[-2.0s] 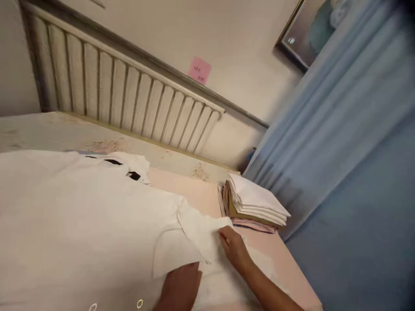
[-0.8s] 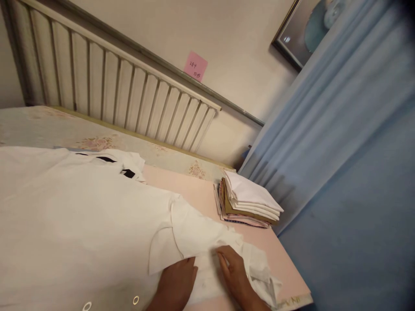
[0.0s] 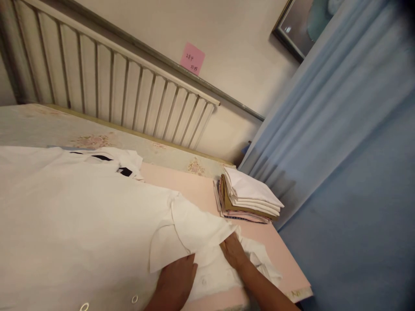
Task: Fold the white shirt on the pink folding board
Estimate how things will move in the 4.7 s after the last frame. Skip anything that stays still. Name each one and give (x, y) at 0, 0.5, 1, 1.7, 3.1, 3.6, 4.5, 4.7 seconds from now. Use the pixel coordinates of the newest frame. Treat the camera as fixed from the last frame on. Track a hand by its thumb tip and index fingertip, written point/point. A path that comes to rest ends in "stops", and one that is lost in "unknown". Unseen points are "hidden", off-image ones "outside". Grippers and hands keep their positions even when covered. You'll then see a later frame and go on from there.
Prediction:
left hand: (193, 263)/(194, 258) (193, 262)/(194, 254) (175, 254)/(179, 237) (170, 238)/(177, 230) (157, 221)/(155, 210) (182, 239)/(186, 226) stops
right hand: (221, 238)/(216, 229) (219, 233)/(215, 222) (220, 232)/(215, 221) (220, 232)/(216, 221) (220, 233)/(215, 223) (220, 232)/(216, 221) (206, 227)/(203, 214) (204, 229)/(204, 217)

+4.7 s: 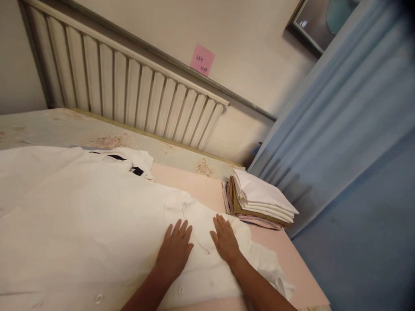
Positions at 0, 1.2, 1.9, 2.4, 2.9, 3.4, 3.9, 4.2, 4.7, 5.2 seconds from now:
white button-up shirt: (117, 236) (117, 232) (135, 235) (143, 232) (157, 239) (151, 237) (153, 236) (154, 237) (155, 236) (159, 236)
right hand: (212, 231)/(212, 219) (212, 236)/(211, 222) (231, 291)/(232, 263) (240, 290)/(240, 264) (297, 290)/(289, 272) (283, 275)/(281, 270) (280, 276)/(274, 274) (282, 278)/(273, 265) (279, 269)/(270, 260) (288, 286)/(278, 275)

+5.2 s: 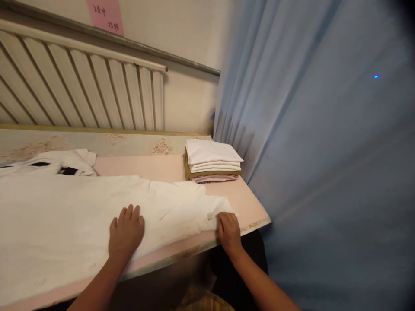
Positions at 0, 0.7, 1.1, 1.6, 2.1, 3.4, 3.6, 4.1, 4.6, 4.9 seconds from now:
white button-up shirt: (79, 225) (83, 225) (85, 225) (83, 225) (82, 226) (82, 227) (84, 224) (90, 222) (84, 224) (77, 228)
right hand: (221, 220)/(216, 215) (207, 245)/(206, 225) (214, 242)/(213, 222) (227, 225)/(223, 213) (219, 218)/(212, 216) (213, 224)/(210, 223) (205, 216)/(198, 213) (200, 204)/(202, 194) (200, 209)/(204, 197) (207, 211)/(210, 199)

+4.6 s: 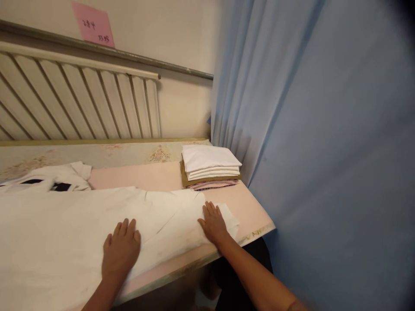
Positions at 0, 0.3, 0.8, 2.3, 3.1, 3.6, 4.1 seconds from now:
white button-up shirt: (75, 244) (68, 250) (62, 255) (48, 264) (6, 284) (17, 273) (26, 272)
left hand: (135, 233)/(134, 220) (135, 234)/(134, 221) (134, 235)/(133, 221) (161, 227)/(160, 217) (67, 268)/(93, 246) (4, 286)/(39, 271) unknown
right hand: (199, 219)/(203, 205) (207, 220)/(209, 207) (220, 229)/(220, 217) (202, 233)/(202, 223) (106, 249)/(125, 222) outside outside/(120, 279)

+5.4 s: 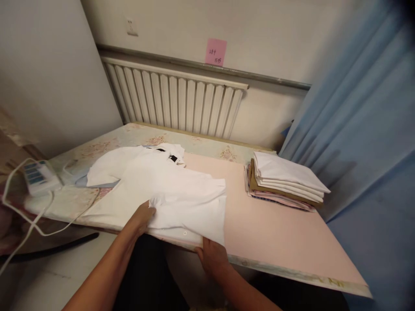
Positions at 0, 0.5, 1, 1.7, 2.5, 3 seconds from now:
white button-up shirt: (161, 195) (162, 201) (167, 202) (173, 203) (169, 202) (169, 203)
left hand: (156, 212)/(162, 204) (155, 214)/(157, 209) (160, 216)/(161, 209) (170, 217)/(172, 210) (182, 214)/(184, 201) (207, 231)/(216, 222)

